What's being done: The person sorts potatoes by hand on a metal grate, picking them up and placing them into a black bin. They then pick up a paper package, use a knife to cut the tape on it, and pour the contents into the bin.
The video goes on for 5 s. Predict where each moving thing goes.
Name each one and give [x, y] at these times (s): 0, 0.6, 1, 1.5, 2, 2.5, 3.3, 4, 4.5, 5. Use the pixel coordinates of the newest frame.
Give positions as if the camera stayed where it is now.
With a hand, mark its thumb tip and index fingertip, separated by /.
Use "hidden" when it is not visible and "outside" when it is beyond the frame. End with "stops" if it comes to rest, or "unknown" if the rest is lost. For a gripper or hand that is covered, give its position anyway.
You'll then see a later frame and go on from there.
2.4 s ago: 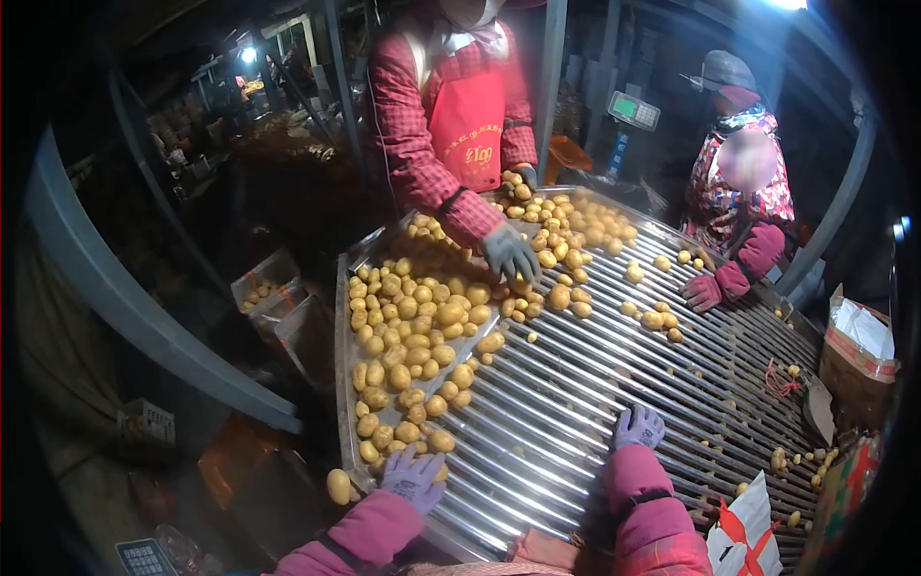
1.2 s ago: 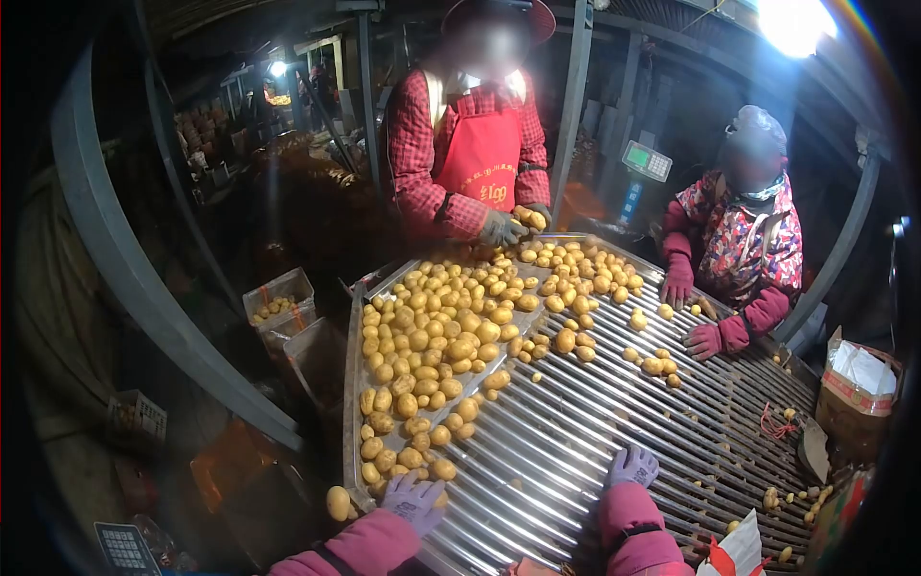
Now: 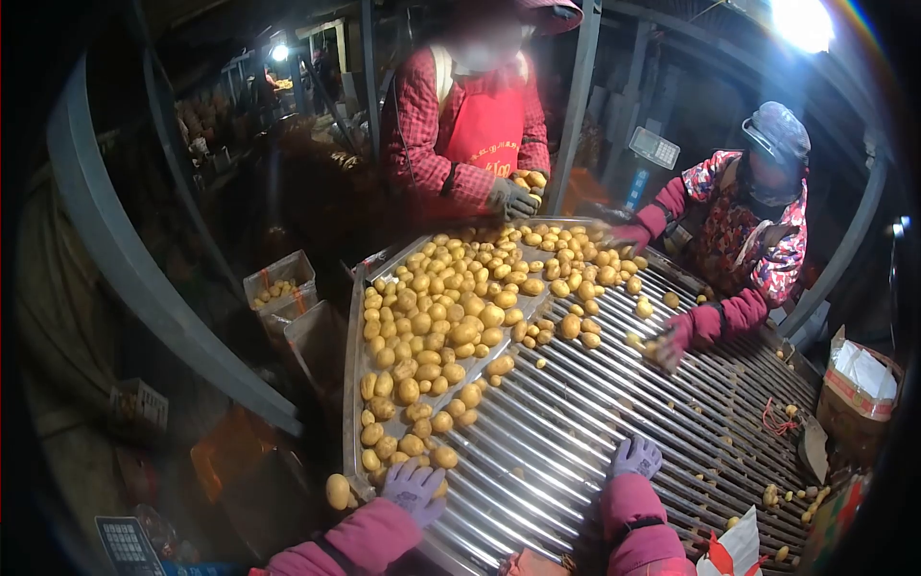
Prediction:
handful of large potatoes: hidden hidden hidden hidden hidden hidden [487, 336] [497, 315] [512, 337] [495, 333]
left hand: [442, 500]/[442, 470] [438, 492]/[447, 465] [473, 484]/[479, 456] [457, 510]/[455, 481] [458, 511]/[456, 484] [456, 510]/[456, 483] [477, 451]/[475, 438] [496, 314]/[485, 295] [514, 354]/[507, 330] [507, 311]/[518, 310]

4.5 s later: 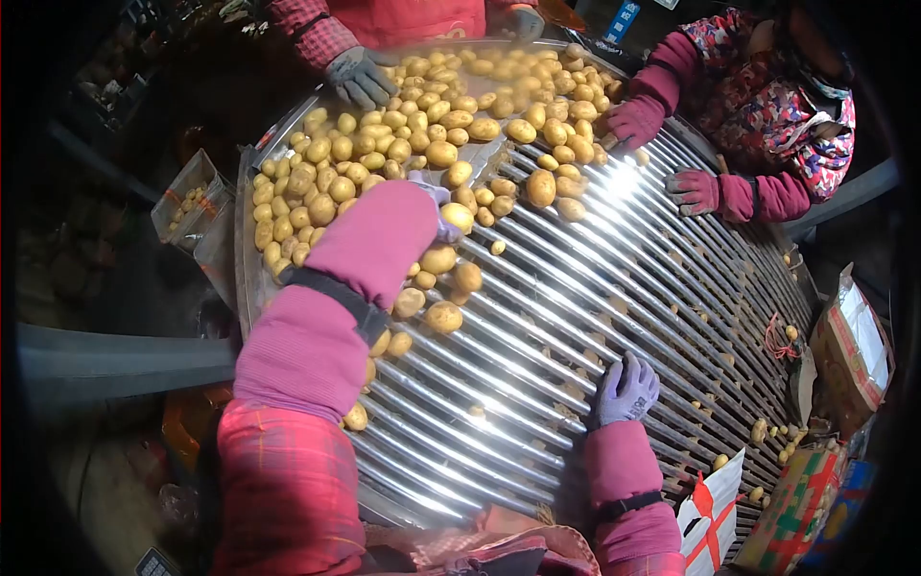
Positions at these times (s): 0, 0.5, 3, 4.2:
handful of large potatoes: [449, 220] [402, 245] hidden hidden
left hand: [456, 244]/[444, 202] [420, 201]/[450, 185] [219, 486]/[217, 475] [429, 480]/[418, 462]
right hand: [617, 367]/[629, 356] [617, 365]/[629, 355] [528, 392]/[545, 370] outside/[696, 561]

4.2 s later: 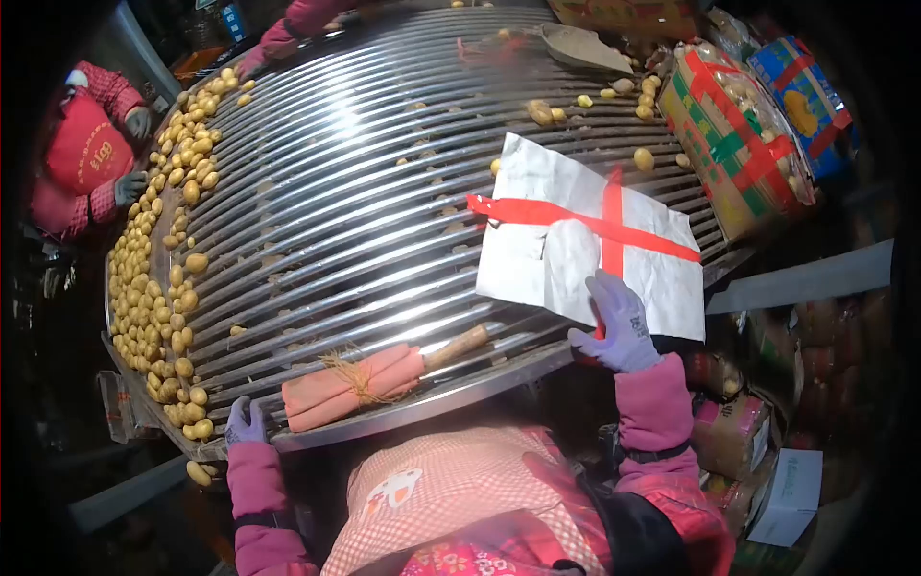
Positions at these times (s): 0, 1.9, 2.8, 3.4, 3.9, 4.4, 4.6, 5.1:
white paper with red tape: [593, 238] [290, 274] [293, 246] [331, 223] [323, 234] [260, 224] [310, 246] [332, 214]
left hand: [254, 404]/[246, 398] [241, 359]/[258, 341] [215, 302]/[224, 297] [316, 175]/[329, 196] [253, 264]/[232, 256] [217, 279]/[216, 263] [255, 311]/[252, 292] [281, 302]/[286, 290]
right hand: [577, 327]/[595, 273] [411, 221]/[409, 225] [256, 277]/[257, 271] [403, 233]/[391, 208] [396, 216]/[393, 209] [382, 241]/[352, 225] [425, 271]/[410, 256] [439, 227]/[430, 221]

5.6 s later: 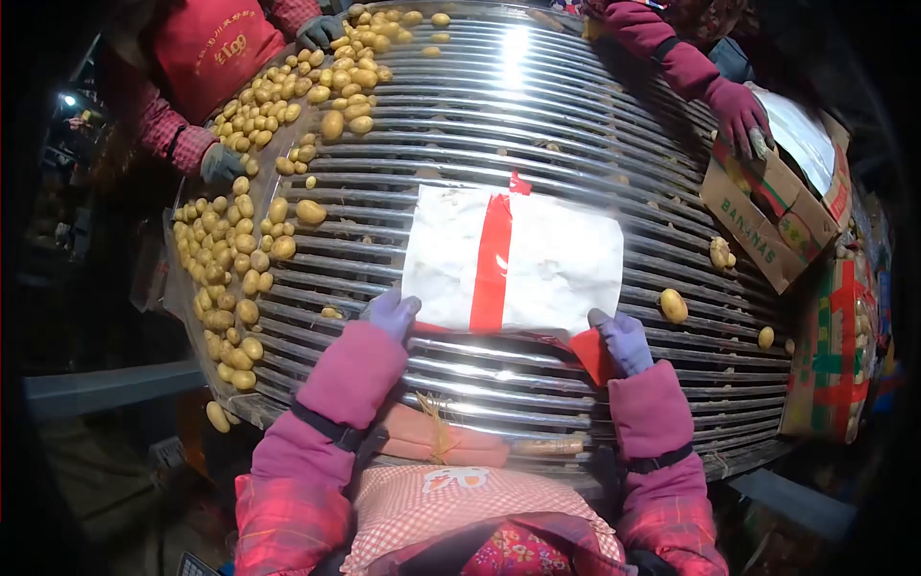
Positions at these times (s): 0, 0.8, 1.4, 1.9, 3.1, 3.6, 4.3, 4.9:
white paper with red tape: [512, 262] [508, 264] [509, 254] [515, 247] [511, 259] [458, 245] [401, 240] [405, 243]
knife with wooden handle: [544, 446] [544, 446] hidden hidden hidden hidden hidden [565, 449]
left hand: [414, 303]/[415, 298] [513, 312]/[507, 269] [508, 310]/[502, 267] [479, 327]/[469, 275] [479, 321]/[468, 267] [405, 341]/[402, 302] [397, 435]/[385, 404] [403, 448]/[392, 422]
right hand: [590, 314]/[586, 316] [581, 315]/[586, 320] [530, 300]/[533, 269] [527, 284]/[530, 266] [538, 295]/[550, 267] [486, 269]/[487, 232] [407, 359]/[395, 331] [475, 471]/[486, 459]

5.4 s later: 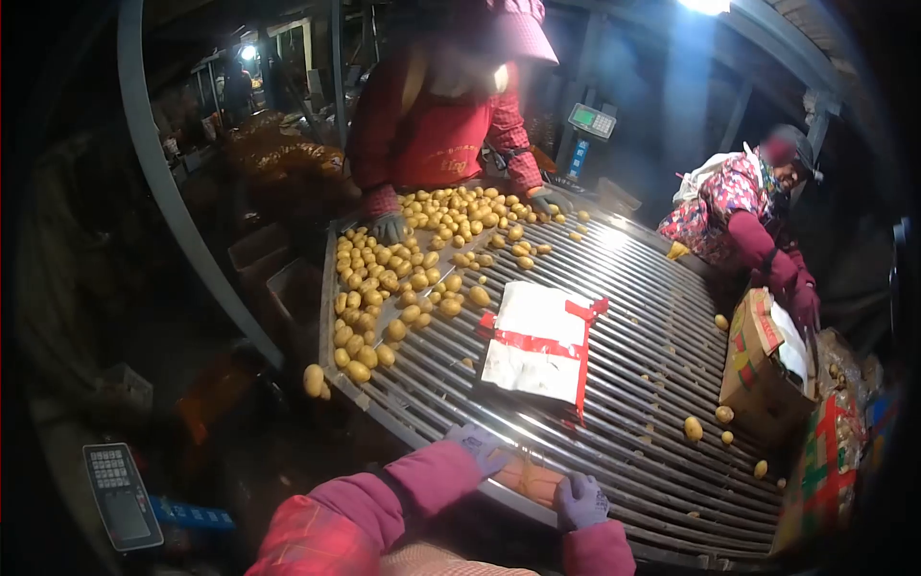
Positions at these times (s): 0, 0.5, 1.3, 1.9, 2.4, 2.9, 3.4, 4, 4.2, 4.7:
white paper with red tape: [540, 341] [540, 341] [540, 341] [540, 369] [541, 361] [540, 357] [543, 358] [545, 356] [548, 357] [541, 367]
knife with wooden handle: [594, 507] [577, 510] [638, 437] [595, 440] [573, 447] [571, 425] [591, 415] [591, 389] [594, 397] [582, 412]
pink sheath tied with twine: [525, 477] [528, 472] [519, 452] stops
left hand: [507, 458]/[489, 449] [508, 452]/[489, 443] [528, 422]/[524, 404] [547, 360]/[544, 333] [547, 352]/[542, 330] [550, 359]/[545, 333] [552, 367]/[548, 340] [549, 374]/[548, 347] [549, 379]/[550, 352] [562, 364]/[561, 339]
right hand: [565, 484]/[570, 483] [582, 514]/[586, 519] [644, 453]/[622, 452] [603, 453]/[600, 451] [574, 455]/[572, 456] [565, 407]/[561, 413] [583, 416]/[579, 424] [583, 393]/[581, 400] [588, 401]/[585, 409] [573, 410]/[569, 419]

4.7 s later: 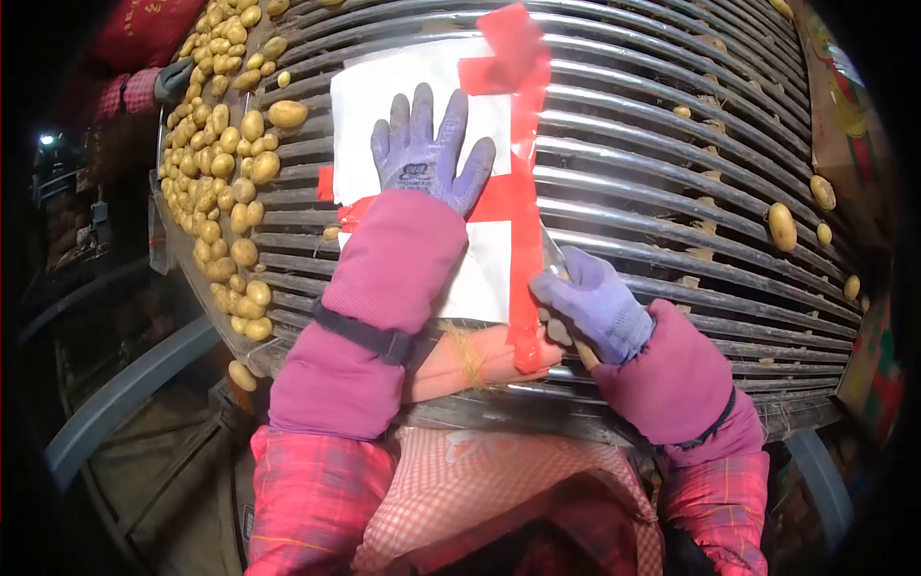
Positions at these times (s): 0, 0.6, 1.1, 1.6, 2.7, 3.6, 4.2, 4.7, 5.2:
white paper with red tape: [436, 184] [427, 189] [440, 193] [450, 193] [460, 195] [453, 187] [449, 190] [450, 189] [442, 208]
knife with wooden handle: [555, 262] [551, 245] [561, 244] [642, 202] [607, 288] [577, 179] [583, 147] [726, 152] [674, 315]
left hand: [483, 146]/[456, 92] [484, 162]/[457, 106] [496, 182]/[471, 117] [497, 185]/[474, 118] [470, 165]/[448, 111] [474, 170]/[453, 112] [488, 182]/[473, 121] [493, 180]/[472, 118] [335, 206]/[304, 192]
right hand: [530, 277]/[532, 280] [530, 265]/[535, 273] [541, 263]/[541, 270] [641, 233]/[633, 229] [617, 325]/[626, 310] [559, 206]/[558, 209] [569, 156]/[561, 164] [717, 169]/[709, 175] [664, 336]/[660, 325]

